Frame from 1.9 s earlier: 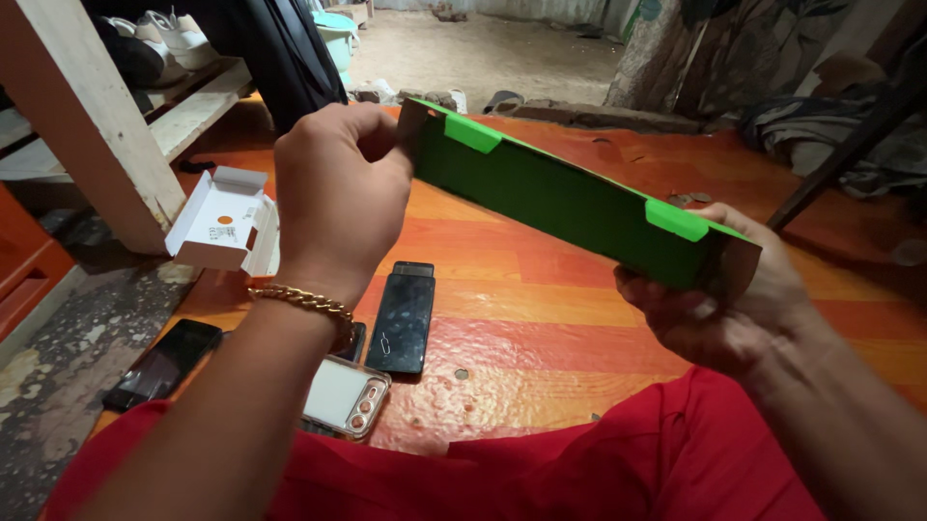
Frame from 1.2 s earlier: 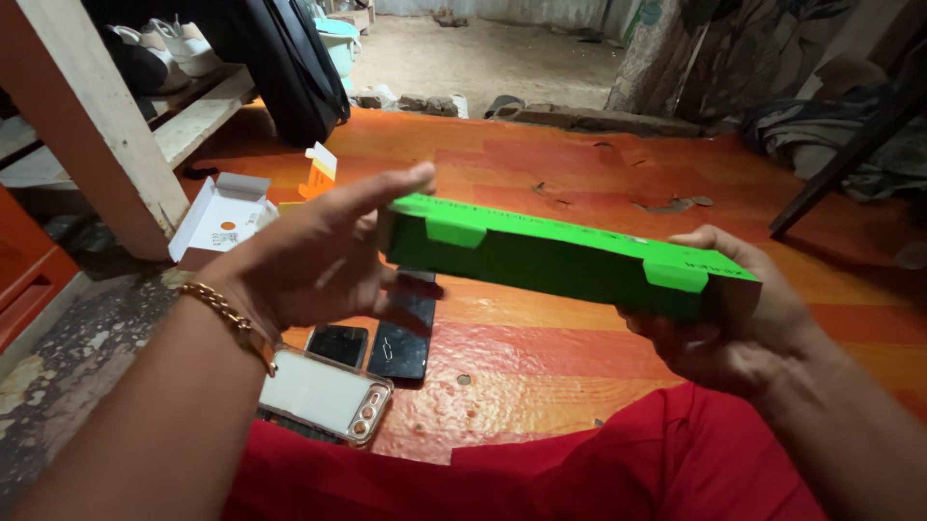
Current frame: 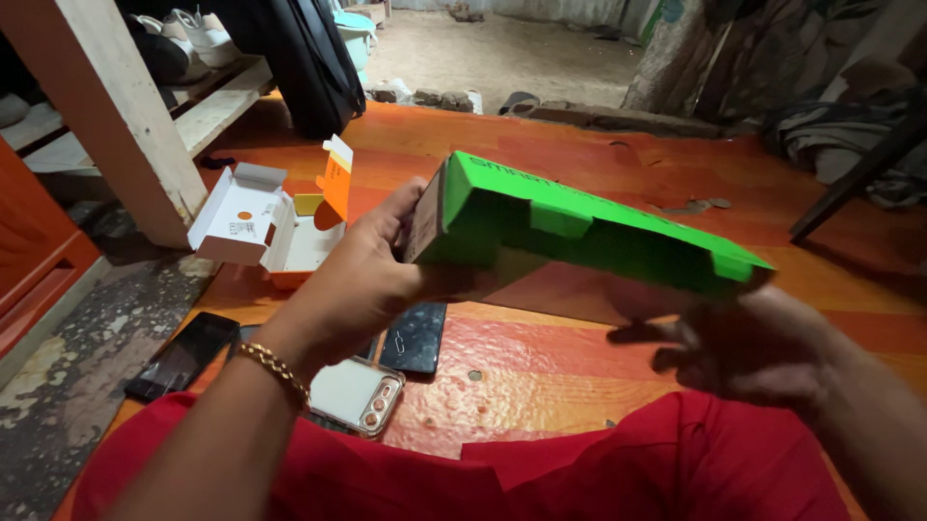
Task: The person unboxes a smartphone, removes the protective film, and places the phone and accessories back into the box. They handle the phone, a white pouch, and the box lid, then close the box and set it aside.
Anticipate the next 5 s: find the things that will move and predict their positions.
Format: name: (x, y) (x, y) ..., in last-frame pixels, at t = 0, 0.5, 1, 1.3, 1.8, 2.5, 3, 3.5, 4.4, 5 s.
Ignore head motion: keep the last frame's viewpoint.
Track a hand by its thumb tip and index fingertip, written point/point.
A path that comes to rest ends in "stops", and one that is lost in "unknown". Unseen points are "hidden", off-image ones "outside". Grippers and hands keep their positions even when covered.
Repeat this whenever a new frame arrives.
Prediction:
green smartphone box: (579, 243) (475, 227) (520, 243) (518, 241) (528, 236) (524, 239) (535, 229) (540, 240) (537, 290) (528, 332)
left hand: (476, 278)/(438, 184) (469, 261)/(414, 222) (457, 260)/(435, 225) (436, 254)/(424, 226) (471, 276)/(448, 229) (462, 263)/(445, 220) (428, 207)/(443, 213) (367, 169)/(387, 182) (398, 213)/(406, 198) (400, 271)/(407, 245)
right hand: (685, 262)/(620, 286) (555, 263)/(546, 217) (681, 195)/(667, 175) (695, 202)/(657, 186) (701, 205)/(679, 213) (680, 213)/(661, 211) (636, 228)/(618, 203) (657, 217)/(668, 176) (637, 247)/(634, 220) (618, 286)/(620, 262)

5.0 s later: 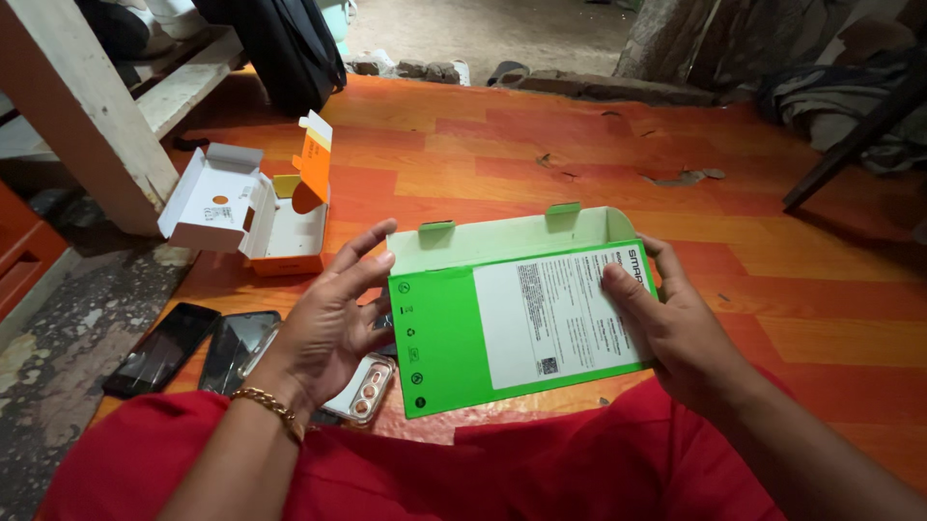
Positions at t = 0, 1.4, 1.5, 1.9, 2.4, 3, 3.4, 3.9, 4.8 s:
green smartphone box: (521, 318) (526, 332) (526, 330) (525, 329) (526, 347) (528, 340) (531, 339) stops
left hand: (384, 258)/(391, 229) (414, 241)/(401, 256) (430, 263)/(418, 254) (442, 269)/(438, 262) (449, 286)/(443, 274) (444, 275)/(449, 279) (445, 277)/(445, 277) (446, 275)/(447, 276) (426, 283)/(433, 286)
right hand: (615, 269)/(617, 243) (620, 276)/(627, 235) (623, 276)/(634, 229) (628, 278)/(630, 232) (624, 252)/(586, 293) (625, 253)/(588, 276) (632, 263)/(601, 257) (632, 247)/(597, 260) (625, 250)/(595, 265)

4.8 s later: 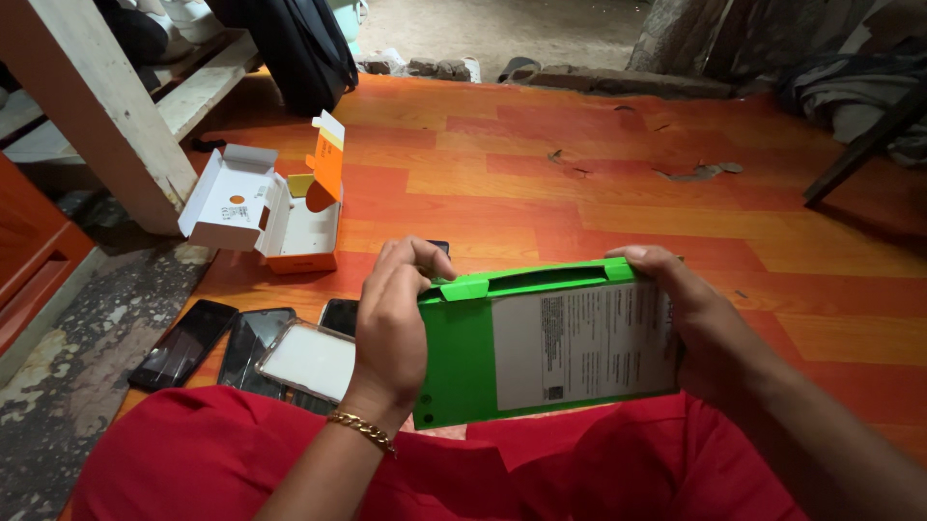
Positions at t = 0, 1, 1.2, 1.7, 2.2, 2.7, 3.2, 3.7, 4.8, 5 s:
green smartphone box: (545, 343) (544, 345) (540, 342) (543, 334) (540, 315) (551, 309) (550, 314) (542, 319) (542, 305) (527, 291)
left hand: (432, 281)/(439, 284) (450, 285)/(461, 295) (445, 277)/(454, 299) (452, 293)/(447, 250) (451, 255)/(439, 241) (446, 258)/(454, 246) (454, 261)/(458, 248) (450, 262)/(452, 256) (419, 232)/(439, 240) (418, 263)/(464, 297)
right hand: (635, 247)/(606, 263) (632, 254)/(598, 280) (632, 259)/(603, 273) (643, 250)/(613, 275) (636, 244)/(604, 279) (641, 260)/(627, 236) (641, 262)/(626, 235) (631, 270)/(608, 233) (600, 277)/(640, 170) (584, 302)/(572, 201)

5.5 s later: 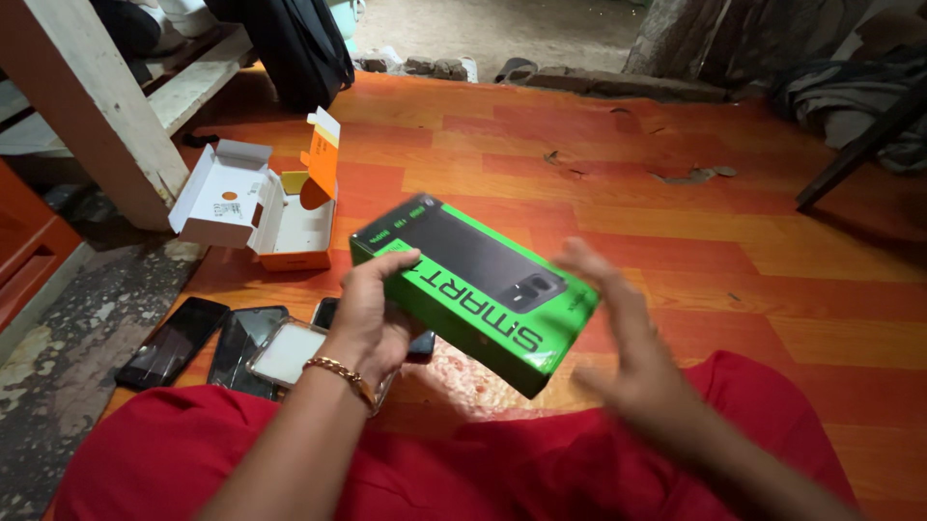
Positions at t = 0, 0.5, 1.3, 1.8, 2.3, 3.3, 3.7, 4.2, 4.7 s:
green smartphone box: (475, 289) (471, 284) (591, 341) (526, 305) (540, 292) (580, 322) stops
left hand: (410, 252)/(420, 252) (405, 257)/(415, 260) (542, 313)/(540, 332) (484, 291)/(486, 309) (372, 275)/(400, 293) (426, 361)/(413, 365) (419, 359)/(393, 342) (419, 389)/(404, 366) (415, 410)/(416, 393)
right hand: (573, 367)/(566, 245) (583, 322)/(547, 324) (629, 227)/(613, 250) (562, 345)/(522, 313) (562, 311)/(543, 314) (596, 335)/(590, 345) (608, 325)/(601, 337) (549, 398)/(542, 351) (555, 394)/(543, 358)

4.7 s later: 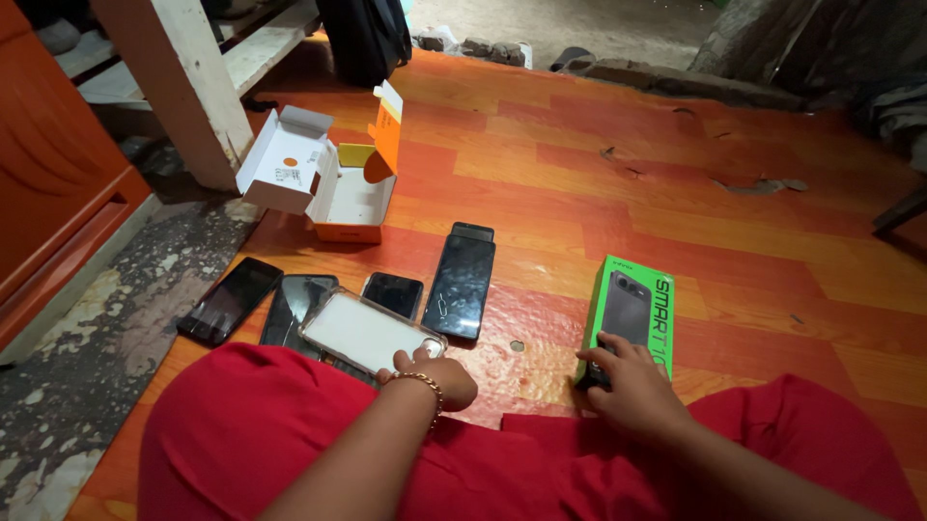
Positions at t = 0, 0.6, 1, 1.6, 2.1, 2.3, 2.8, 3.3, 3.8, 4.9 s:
clear phone case with white insert: (372, 336) (388, 302) (548, 287) (668, 278) (634, 318) (642, 308) (639, 307) (641, 308) (640, 312) (643, 318)
black smartphone: (382, 313) (382, 313) (382, 313) (382, 313) (382, 313) (382, 313) (381, 307) (385, 305) (383, 233) (364, 292)
left hand: (453, 391)/(452, 375) (455, 363)/(435, 349) (513, 371)/(515, 352) (473, 365)/(472, 321) (425, 332)/(385, 305) (367, 307)/(329, 290) (413, 342)/(356, 296) (409, 347)/(353, 302) (374, 221)/(408, 255) (396, 291)/(357, 282)
right hand: (595, 393)/(584, 355) (596, 393)/(585, 356) (599, 357)/(622, 300) (675, 312)/(685, 308) (626, 356)/(628, 322) (627, 355)/(623, 328) (629, 358)/(619, 332) (629, 356)/(623, 334) (631, 355)/(624, 335) (634, 366)/(630, 340)

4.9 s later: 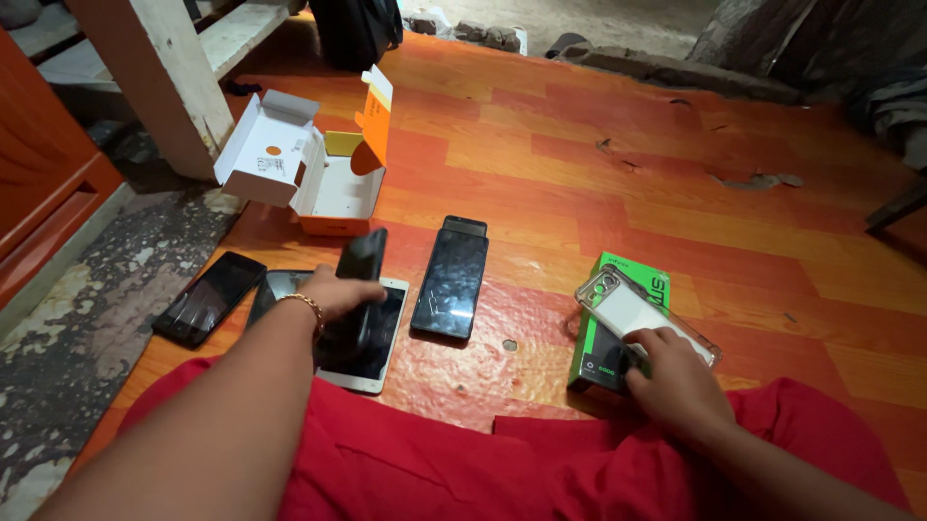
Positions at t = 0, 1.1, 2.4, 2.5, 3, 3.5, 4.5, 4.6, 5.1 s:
clear phone case with white insert: (646, 321) (622, 328) (626, 329) (625, 329) (625, 329) (621, 334) (623, 352) (622, 354) (626, 372)
black smartphone: (352, 297) (356, 287) (362, 317) (365, 321) (367, 329) (368, 330) stops
left hand: (386, 288)/(345, 277) (389, 264)/(365, 276) (392, 315)/(323, 279) (395, 323)/(329, 281) (396, 339)/(340, 281) (380, 327)/(341, 279) (385, 312)/(351, 269) (391, 307)/(354, 268) (419, 304)/(386, 259)
right hand: (634, 369)/(629, 342) (628, 358)/(623, 349) (631, 363)/(626, 356) (631, 364)/(627, 357) (631, 364)/(626, 359) (626, 363)/(628, 361) (660, 354)/(653, 342) (659, 356)/(652, 344) (626, 349)/(618, 338)

